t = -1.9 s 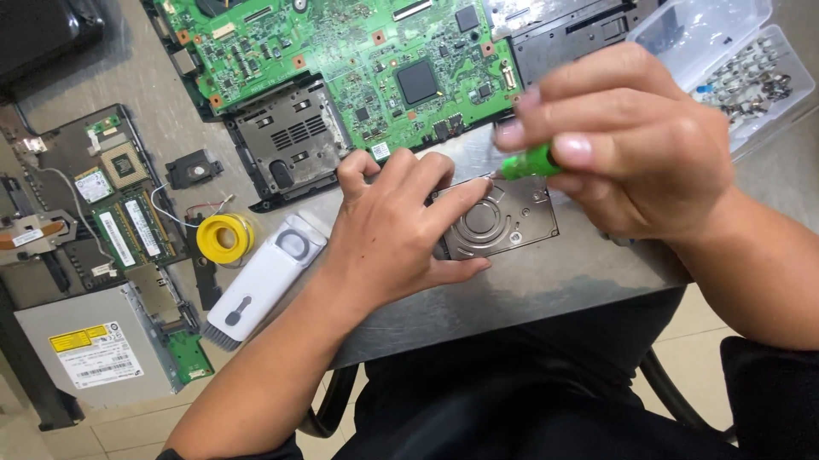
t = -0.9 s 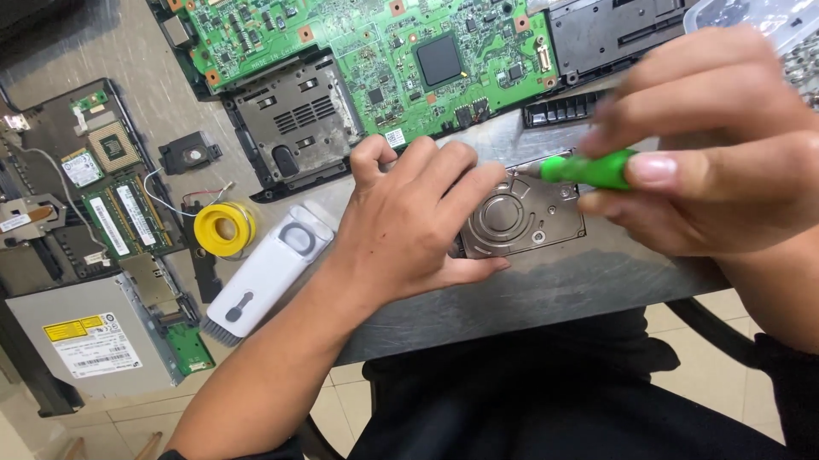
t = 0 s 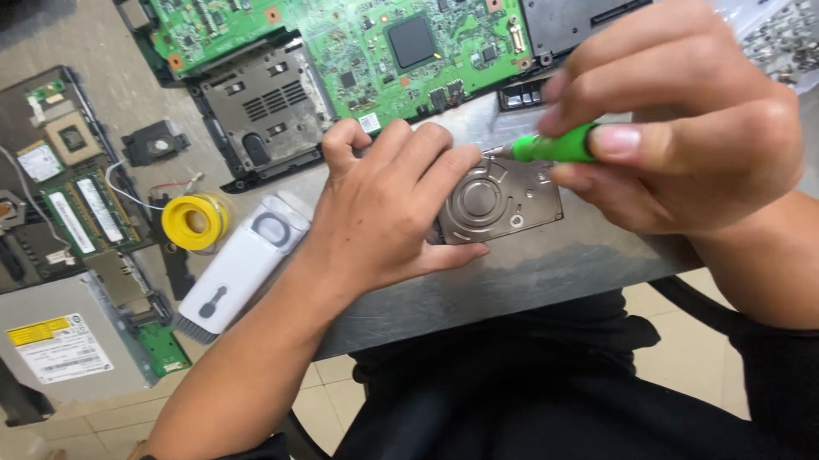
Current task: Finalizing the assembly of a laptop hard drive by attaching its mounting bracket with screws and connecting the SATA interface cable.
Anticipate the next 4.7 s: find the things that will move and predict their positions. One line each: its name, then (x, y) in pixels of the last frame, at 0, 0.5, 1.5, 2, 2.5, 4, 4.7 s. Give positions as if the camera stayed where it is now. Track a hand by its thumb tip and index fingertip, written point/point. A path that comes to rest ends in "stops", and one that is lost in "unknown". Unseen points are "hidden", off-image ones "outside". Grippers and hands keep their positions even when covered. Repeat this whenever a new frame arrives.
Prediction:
silver laptop hard drive: (499, 195) (497, 198) (435, 163) (458, 131) (411, 149) (395, 167) (394, 168)
green screwdriver: (558, 146) (549, 144) (559, 195) stops
black plastic drive bezel: (525, 96) (525, 96) hidden hidden (544, 112) (494, 104) (493, 98)
left hand: (486, 253)/(467, 154) (488, 249)/(468, 152) (403, 220)/(292, 98) (400, 168)/(370, 132) (425, 171)/(417, 127) (399, 177)/(371, 168) (403, 178)/(372, 167)
right hand: (572, 171)/(608, 138) (551, 180)/(592, 133) (522, 144)/(540, 117) (550, 106)/(539, 90) (528, 139)/(519, 104) (512, 98)/(479, 61) (520, 90)/(483, 52)

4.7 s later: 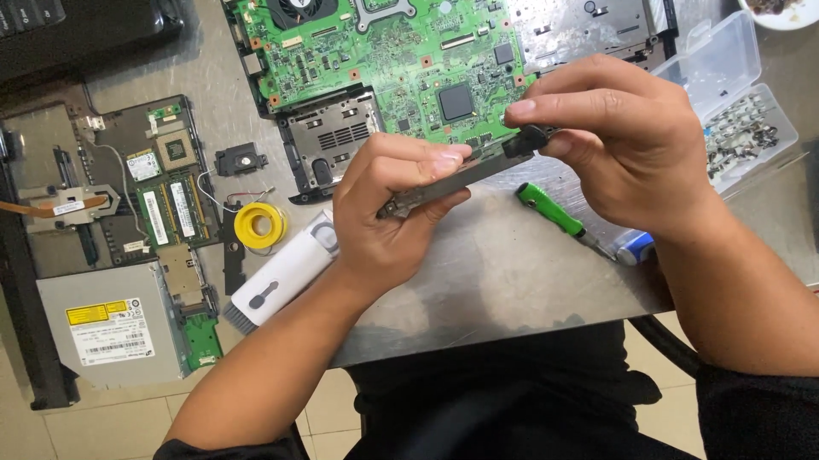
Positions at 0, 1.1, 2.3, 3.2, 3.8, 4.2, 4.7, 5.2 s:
silver laptop hard drive: (457, 179) (441, 173) (484, 198) (511, 159) (491, 183) (490, 197) (423, 165) (514, 221)
black plastic drive bezel: (526, 141) (522, 136) (544, 188) (610, 158) (583, 144) (579, 154) (720, 47) (748, 56)
left hand: (461, 187)/(442, 176) (448, 188)/(424, 170) (470, 211)/(465, 198) (484, 279)/(423, 137) (462, 207)/(460, 180) (467, 211)/(463, 191) (429, 199)/(410, 171) (497, 233)/(539, 241)
right hand: (545, 136)/(521, 111) (527, 157)/(535, 108) (542, 199)/(532, 165) (558, 237)/(629, 83) (572, 166)/(579, 110) (564, 170)/(569, 124) (774, 42)/outside outside

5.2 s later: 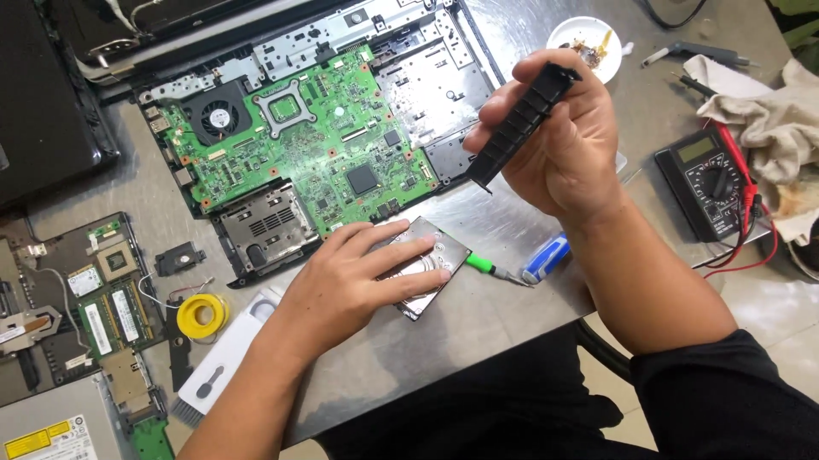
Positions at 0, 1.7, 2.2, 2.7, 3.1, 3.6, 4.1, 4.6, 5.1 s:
silver laptop hard drive: (422, 266) (412, 284) stops
black plastic drive bezel: (522, 125) (319, 250) (294, 247) (300, 251) (293, 254) (308, 229) (301, 253) (305, 255) (310, 255)
gray-handled blade tool: (697, 54) hidden (330, 274) (335, 274) (325, 288) (346, 280) (368, 271) (372, 266) (374, 264)
left hand: (407, 278)/(442, 278) (292, 229)/(319, 203) (250, 234)/(291, 205) (280, 234)/(313, 209) (274, 242)/(305, 219) (300, 239)/(313, 199) (290, 229)/(303, 202) (296, 228)/(301, 213) (305, 228)/(307, 216)

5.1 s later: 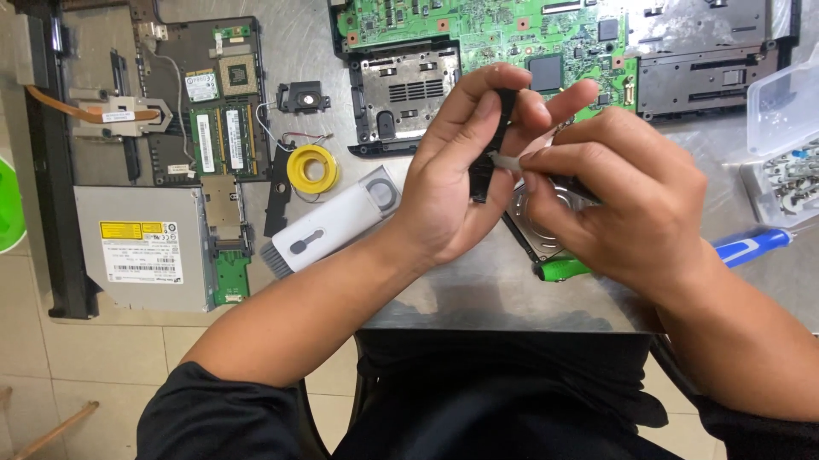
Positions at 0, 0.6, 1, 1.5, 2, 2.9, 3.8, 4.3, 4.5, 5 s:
silver laptop hard drive: (537, 224) (537, 224) (537, 224) (537, 224) (537, 224) (537, 224) (537, 224) (537, 224) (537, 224) (567, 199)
black plastic drive bezel: (493, 141) (501, 146) (501, 151) (507, 156) (510, 157) (521, 162) (563, 147) (579, 178) (591, 120) (736, 39)
gray-handled blade tool: (567, 181) (579, 171) (578, 171) (579, 168) (587, 162) (594, 154) (646, 147) (653, 146) stops
left hand: (498, 104)/(521, 87) (506, 104)/(538, 86) (507, 107)/(537, 90) (516, 112)/(548, 98) (519, 112)/(555, 103) (527, 113)/(560, 115) (577, 160)/(575, 109) (572, 172)/(578, 123) (567, 148)/(545, 65) (559, 236)/(586, 160)
right hand: (532, 154)/(534, 163) (545, 142)/(549, 145) (551, 132)/(546, 142) (545, 136)/(551, 144) (550, 130)/(556, 140) (563, 119)/(567, 117) (628, 147)/(635, 142) (582, 155)/(558, 137) (590, 135)/(614, 118) (726, 21)/(764, 61)

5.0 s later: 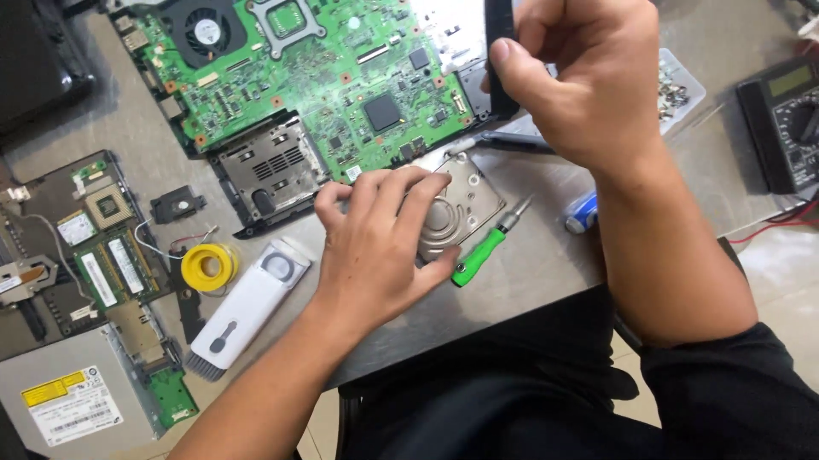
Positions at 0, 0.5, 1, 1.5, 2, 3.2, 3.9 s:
silver laptop hard drive: (454, 211) (457, 204) (409, 182) (411, 174) (404, 171) (417, 195) (406, 183)
black plastic drive bezel: (500, 54) (478, 67) (458, 113) (453, 129) (443, 119) (420, 138) (423, 113)
left hand: (453, 249)/(442, 181) (439, 219)/(437, 197) (389, 194)/(366, 194) (373, 193)/(360, 198) (376, 188)/(360, 196) (366, 218)/(361, 215) (401, 196)/(387, 158)
right hand: (488, 41)/(527, 66) (475, 65)/(493, 55) (461, 84)/(449, 84) (439, 106)/(453, 110) (450, 142)/(454, 105) (450, 195)/(436, 120) (431, 168)/(444, 102)

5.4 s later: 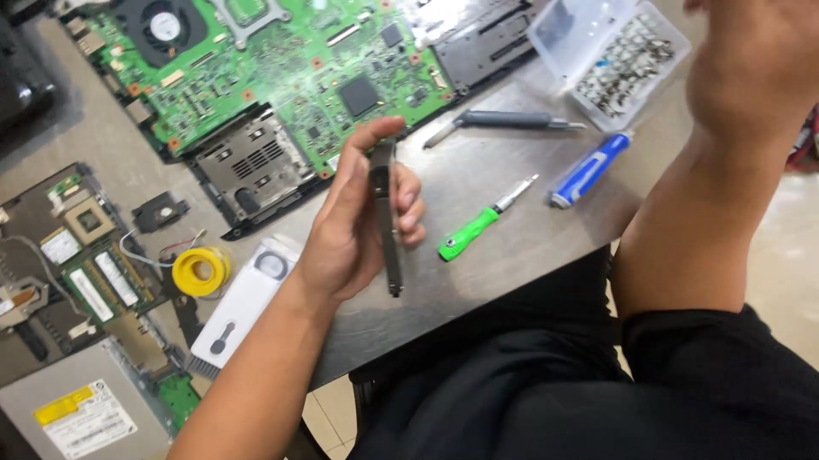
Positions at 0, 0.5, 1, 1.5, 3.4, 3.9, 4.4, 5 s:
silver laptop hard drive: (388, 224) (401, 229) (401, 235) (403, 234) (400, 239) (415, 228) (401, 227) (388, 230)
green screwdriver: (485, 220) (478, 232) (566, 124) outside (494, 177) stops
black plastic drive bezel: (381, 166) (397, 177) (398, 183) (401, 183) (399, 183) (405, 169) (366, 171) (353, 174)
blue-handled screwdriver: (590, 170) (590, 170) (590, 170) (590, 170) hidden hidden (533, 7) (521, 21)
left hand: (362, 161)/(397, 125) (380, 187)/(414, 128) (384, 192)/(418, 125) (387, 189)/(426, 137) (384, 195)/(417, 139) (405, 188)/(408, 146) (381, 191)/(354, 150) (387, 202)/(351, 132)
right hand: outside/(705, 38) (502, 199)/(484, 207) outside outside unknown

